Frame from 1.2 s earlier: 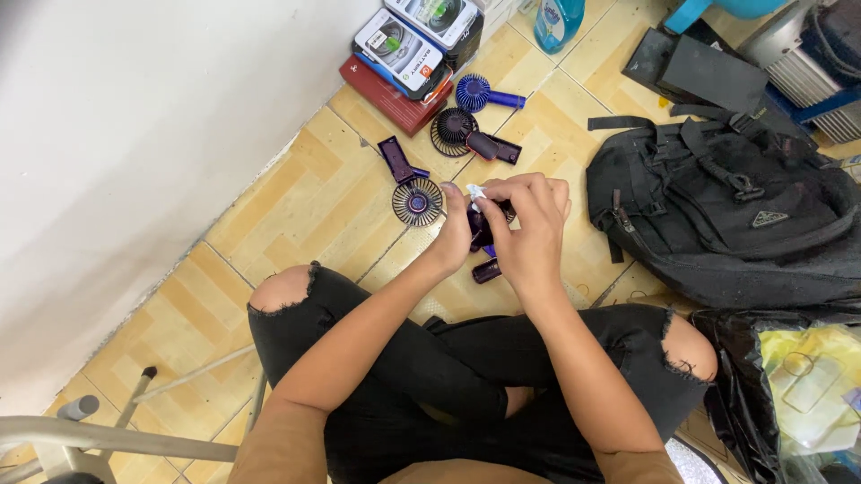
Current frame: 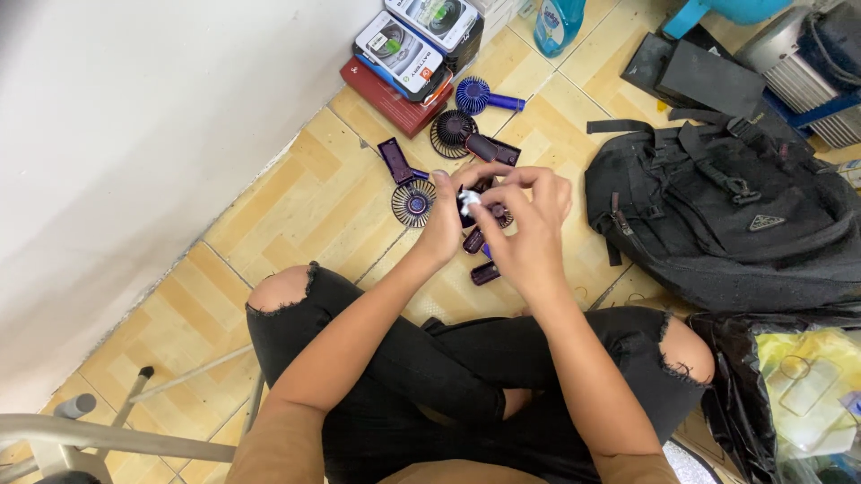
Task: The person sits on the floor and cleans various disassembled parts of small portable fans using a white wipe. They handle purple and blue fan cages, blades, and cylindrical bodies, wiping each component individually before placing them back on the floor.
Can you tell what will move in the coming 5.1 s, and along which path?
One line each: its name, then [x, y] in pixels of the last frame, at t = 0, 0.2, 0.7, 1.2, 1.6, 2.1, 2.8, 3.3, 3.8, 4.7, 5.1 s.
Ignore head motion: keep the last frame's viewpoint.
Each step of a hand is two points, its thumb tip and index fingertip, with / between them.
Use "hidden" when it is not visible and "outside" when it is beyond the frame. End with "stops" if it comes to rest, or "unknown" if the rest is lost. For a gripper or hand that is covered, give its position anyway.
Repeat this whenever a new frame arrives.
dark purple fan blade: [468, 208] [481, 217] [463, 192] [470, 203] [474, 204] [475, 207] [477, 210] [473, 208] [472, 208] [476, 216] [493, 197]
crumpled white wipe: [468, 200] [481, 193] [473, 194] [483, 190] [493, 191] [496, 196] [506, 181] [537, 176] [478, 191] [478, 199] [512, 178]
left hand: [435, 165]/[511, 168] [455, 178]/[519, 181] [410, 152]/[495, 156] [419, 153]/[506, 160] [428, 152]/[512, 162] [432, 152]/[516, 166] [434, 153]/[513, 171] [425, 153]/[507, 174] [422, 157]/[495, 170] [470, 165]/[505, 179] [503, 224]/[495, 148]
right hand: [471, 202]/[484, 202] [480, 192]/[492, 195] [474, 197]/[486, 198] [487, 190]/[496, 192] [497, 188]/[508, 192] [501, 188]/[510, 193] [510, 183]/[523, 188] [537, 181]/[546, 186] [475, 201]/[481, 196] [481, 201]/[481, 193] [521, 189]/[521, 182]

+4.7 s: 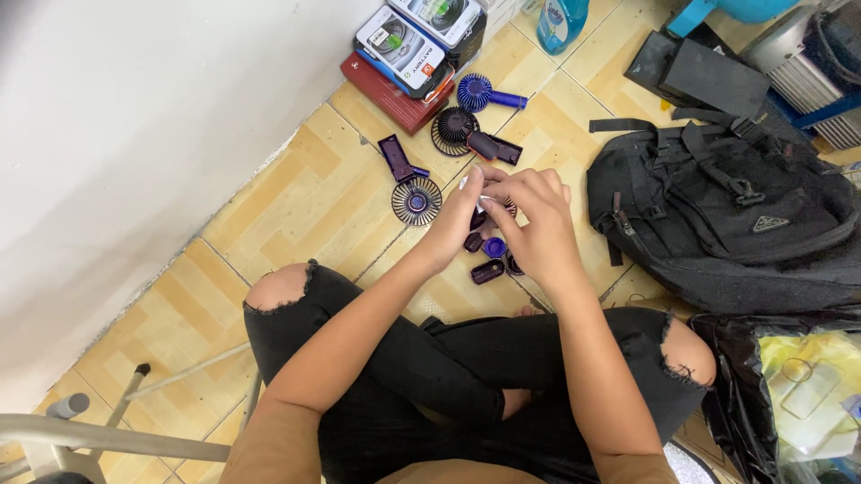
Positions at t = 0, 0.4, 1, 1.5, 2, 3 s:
dark purple fan blade: [478, 215] [496, 196] [500, 181] stops
crumpled white wipe: [480, 198] [515, 177] [517, 169] [542, 161] [542, 164] [540, 174]
left hand: [472, 164]/[507, 179] [505, 224]/[498, 147] [507, 224]/[493, 138] [512, 220]/[492, 128] [512, 224]/[493, 132] [504, 216]/[492, 126]
right hand: [484, 200]/[484, 192] [523, 189]/[524, 182] [515, 180]/[523, 166] [538, 162]/[550, 165] [539, 165]/[550, 168] [537, 168]/[531, 177]

